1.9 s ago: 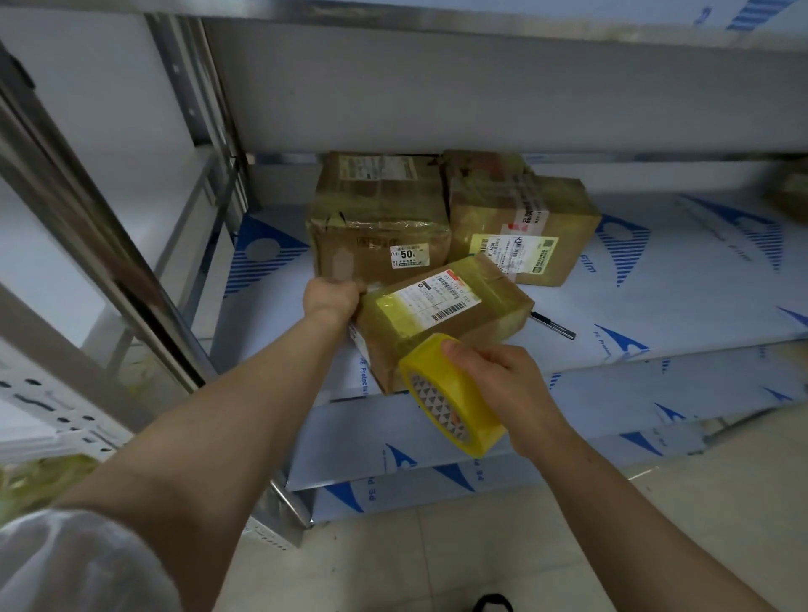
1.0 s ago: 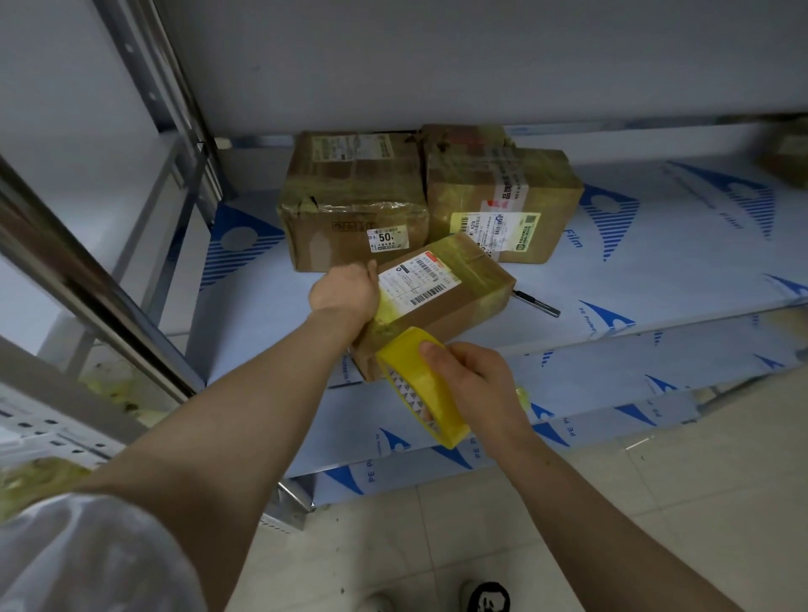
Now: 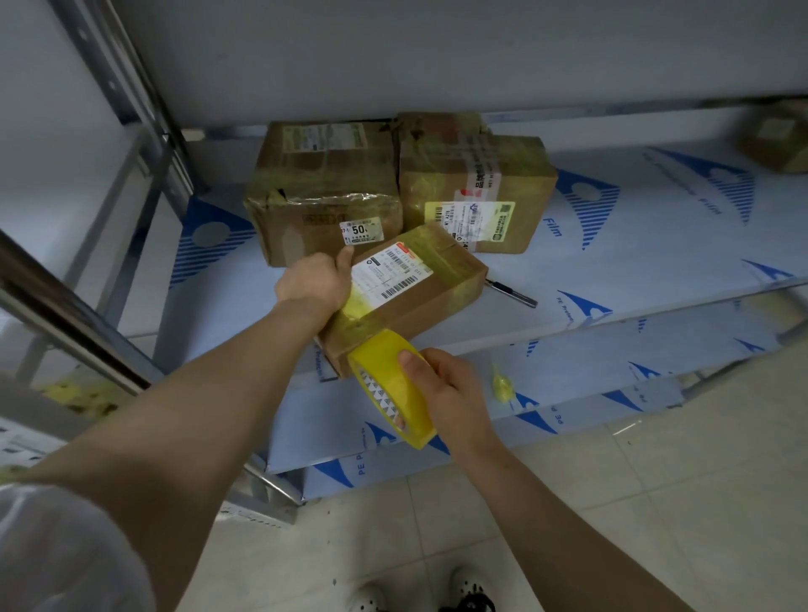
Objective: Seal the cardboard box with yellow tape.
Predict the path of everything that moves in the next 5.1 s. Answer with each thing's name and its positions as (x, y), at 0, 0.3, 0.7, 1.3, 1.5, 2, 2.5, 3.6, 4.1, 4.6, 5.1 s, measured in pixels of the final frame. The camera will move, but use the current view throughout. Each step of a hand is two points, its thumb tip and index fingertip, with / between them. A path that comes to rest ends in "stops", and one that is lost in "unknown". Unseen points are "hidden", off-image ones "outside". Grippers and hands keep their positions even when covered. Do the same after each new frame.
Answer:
small flat cardboard box with white and red label: (401, 293) (403, 290) (404, 296) (411, 301) (413, 301) (400, 291) (394, 299) (369, 284) (382, 277) (383, 282) (418, 285)
roll of yellow tape: (393, 387) (397, 387) (401, 400) (388, 418) (387, 418) (390, 419) (398, 416) (371, 381) (356, 375) (362, 368) (359, 340)
left hand: (354, 247)/(330, 283) (393, 272)/(325, 251) (363, 262)/(328, 277) (385, 269)/(343, 275) (386, 266)/(341, 254) (387, 360)/(338, 256) (386, 337)/(353, 269) (303, 259)/(312, 280) (340, 230)/(315, 263) (359, 228)/(341, 250) (346, 277)/(339, 298)
right hand: (399, 352)/(419, 394) (403, 347)/(422, 387) (407, 359)/(431, 404) (386, 367)/(419, 408) (384, 363)/(410, 405) (386, 366)/(397, 418) (390, 421)/(389, 407) (362, 319)/(371, 360) (355, 329)/(359, 372) (361, 324)/(358, 357) (353, 309)/(346, 339)

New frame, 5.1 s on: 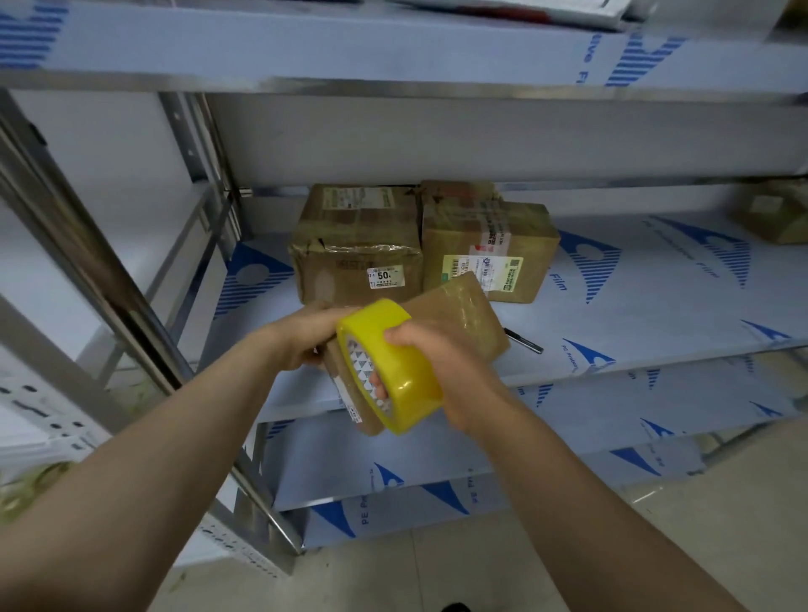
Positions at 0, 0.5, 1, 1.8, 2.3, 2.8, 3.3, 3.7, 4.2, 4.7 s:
small flat cardboard box with white and red label: (436, 326) (415, 353) (429, 329) (427, 342) (424, 346) (428, 338) (412, 340) (415, 333) (367, 356) (379, 313)
roll of yellow tape: (386, 365) (352, 311) (381, 381) (396, 444) (400, 439) (400, 438) (402, 435) (406, 435) (364, 299) (366, 328)
left hand: (374, 315)/(366, 333) (335, 326)/(352, 324) (327, 324)/(342, 322) (372, 295)/(353, 295) (369, 281)/(356, 307) (427, 333)/(381, 296) (368, 276)/(355, 310) (401, 382)/(364, 307) (330, 293)/(335, 306) (310, 293)/(314, 317)
right hand: (382, 339)/(377, 362) (319, 252)/(334, 281) (362, 331)/(370, 373) (389, 406)/(401, 447) (395, 407)/(412, 447) (395, 404)/(412, 442) (395, 400)/(410, 439) (388, 400)/(396, 426) (352, 241)/(355, 276) (353, 269)/(364, 309)

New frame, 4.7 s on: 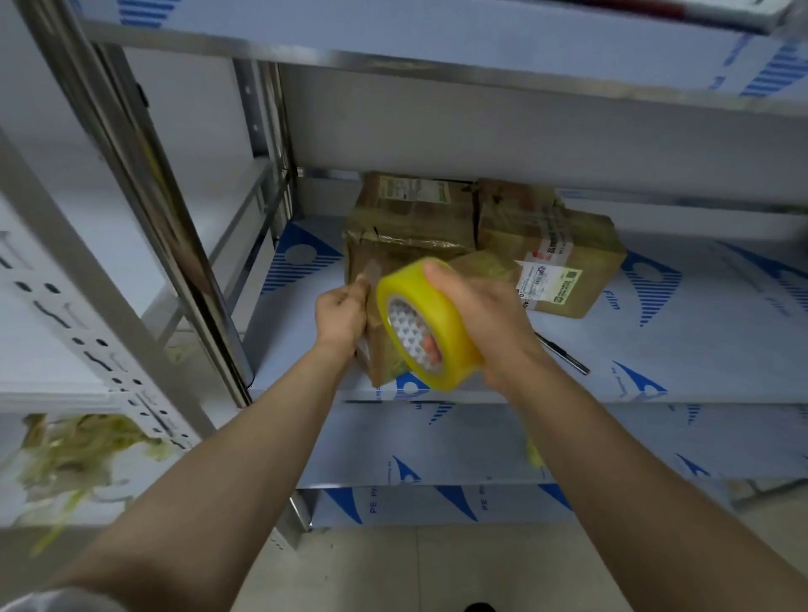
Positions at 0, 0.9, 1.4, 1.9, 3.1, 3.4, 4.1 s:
small flat cardboard box with white and red label: (429, 309) (443, 306) (441, 303) (451, 348) (459, 336) (462, 337) (470, 333)
roll of yellow tape: (427, 324) (437, 365) (435, 364) (407, 294) (456, 443) (447, 433) (445, 435)
left hand: (362, 280)/(364, 304) (432, 248)/(385, 279) (403, 292)/(393, 293) (373, 302)/(396, 309) (365, 306)/(377, 309) (435, 294)/(397, 285) (467, 312)/(414, 280)
right hand: (421, 262)/(427, 305) (440, 332)/(444, 359) (439, 321)/(435, 344) (396, 228)/(399, 264) (455, 413)/(462, 453) (447, 395)/(459, 443) (447, 396)/(467, 445)

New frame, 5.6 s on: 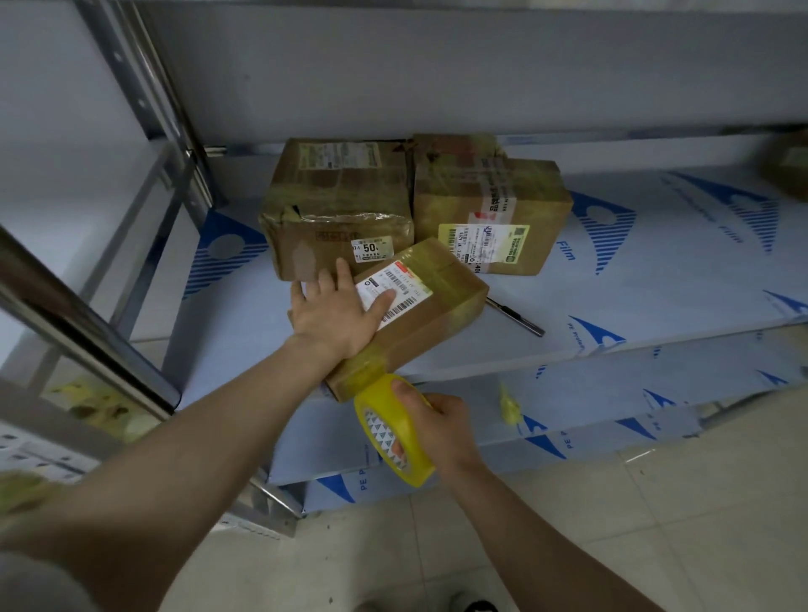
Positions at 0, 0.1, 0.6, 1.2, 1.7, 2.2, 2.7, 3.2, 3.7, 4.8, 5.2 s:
small flat cardboard box with white and red label: (398, 313) (401, 315) (401, 320) (366, 293) (377, 291) (374, 293) (375, 290) (371, 290) (389, 323) (398, 314) (392, 320)
roll of yellow tape: (395, 429) (396, 429) (410, 430) (345, 323) (350, 377) (351, 374) (353, 375) (353, 367) (322, 284) (377, 441) (377, 437)
left hand: (393, 291)/(340, 259) (398, 285)/(347, 256) (390, 346)/(370, 293) (294, 275)/(305, 286) (344, 230)/(310, 244) (354, 220)/(311, 261) (374, 232)/(328, 274) (303, 305)/(300, 270) (290, 270)/(306, 284) (365, 269)/(333, 285) (343, 235)/(315, 262)
right hand: (392, 381)/(422, 432) (395, 380)/(420, 433) (399, 389)/(406, 412) (310, 241)/(330, 294) (340, 331)/(352, 373) (342, 328)/(351, 370) (346, 330)/(355, 367) (333, 309)/(332, 340) (289, 226)/(306, 276) (372, 403)/(406, 438) (370, 399)/(388, 444)

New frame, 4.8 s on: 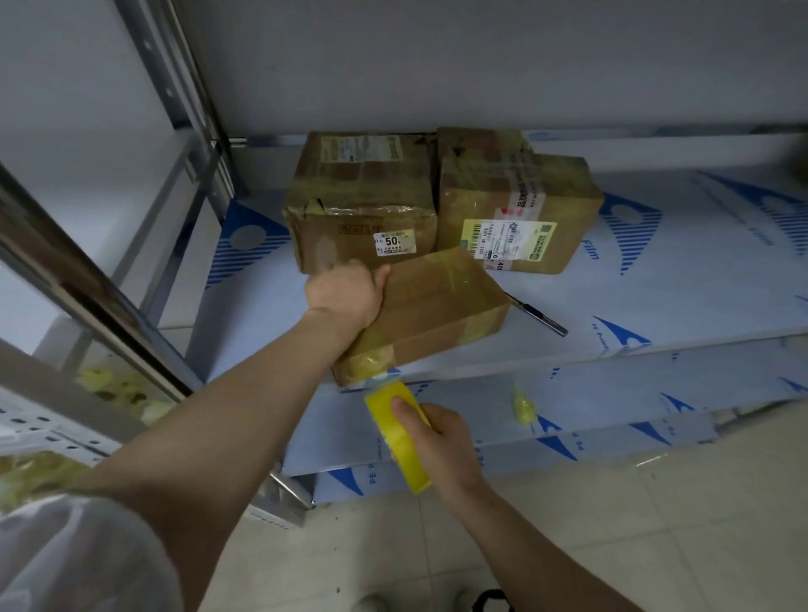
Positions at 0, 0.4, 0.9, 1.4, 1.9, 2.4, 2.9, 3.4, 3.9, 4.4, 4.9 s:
small flat cardboard box with white and red label: (419, 309) (413, 315) (413, 313) (412, 323) (414, 320) (401, 287) (398, 288) (400, 288) (392, 285) (413, 340) (436, 324)
roll of yellow tape: (399, 435) (398, 432) (396, 434) (393, 436) (396, 438) (405, 341) (401, 380) (388, 369) (388, 367) (407, 296) (385, 287)
left hand: (388, 263)/(354, 278) (367, 227)/(336, 255) (394, 264)/(359, 272) (366, 263)/(342, 287) (376, 384)/(358, 284) (346, 273)/(348, 284) (374, 234)/(352, 274) (376, 221)/(348, 253) (355, 312)/(351, 255) (353, 268)/(362, 282) (349, 299)/(324, 278)
right hand: (394, 397)/(428, 434) (391, 393)/(409, 439) (392, 396)/(410, 441) (385, 395)/(406, 442) (387, 395)/(399, 432) (384, 268)/(397, 317) (393, 313)/(402, 350) (386, 320)/(400, 375) (381, 313)/(386, 345) (403, 251)/(391, 260) (369, 230)/(371, 271)

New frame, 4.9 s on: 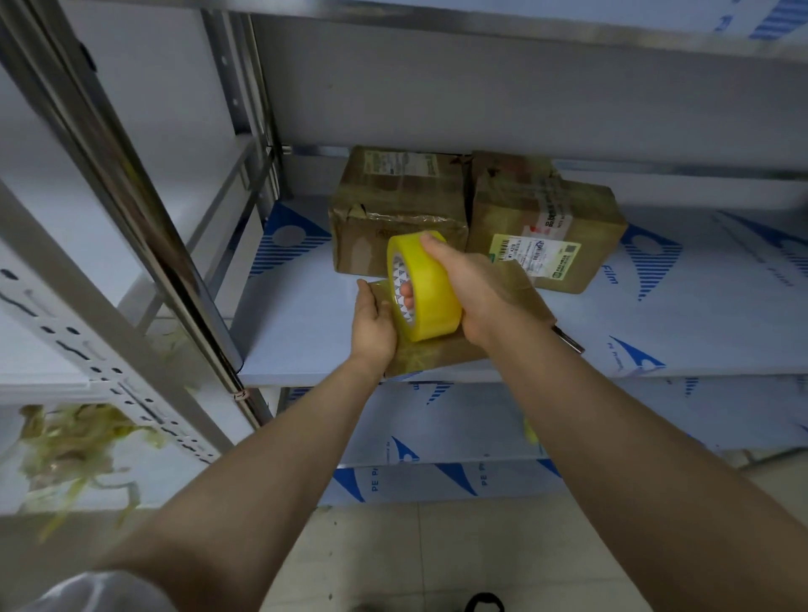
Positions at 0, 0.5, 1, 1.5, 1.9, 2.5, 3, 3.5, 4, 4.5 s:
small flat cardboard box with white and red label: (461, 328) (466, 315) (469, 313) (483, 325) (477, 325) (482, 322) (478, 318) (485, 319) stops
roll of yellow tape: (423, 285) (444, 398) (438, 410) (442, 406) (446, 402) (445, 403) (445, 409) (439, 405) stops
slim knife with dark handle: (567, 338) (567, 338) (567, 338) (567, 338) (567, 338) (567, 338) (567, 338) (567, 338) (598, 343) (546, 271)
left hand: (383, 298)/(360, 277) (383, 304)/(367, 280) (397, 300)/(396, 266) (457, 274)/(421, 274) (426, 251)/(414, 273) (485, 292)/(436, 270) (441, 266)/(434, 265) (454, 352)/(463, 357) (453, 348)/(452, 356) (453, 347)/(454, 352)
right hand: (414, 233)/(412, 270) (428, 354)/(417, 379) (439, 372)/(429, 403) (445, 370)/(441, 403) (445, 367)/(439, 398) (445, 368)/(442, 400) (455, 379)/(448, 387) (459, 346)/(460, 383) (589, 350)/(583, 342) (506, 282)/(498, 284)

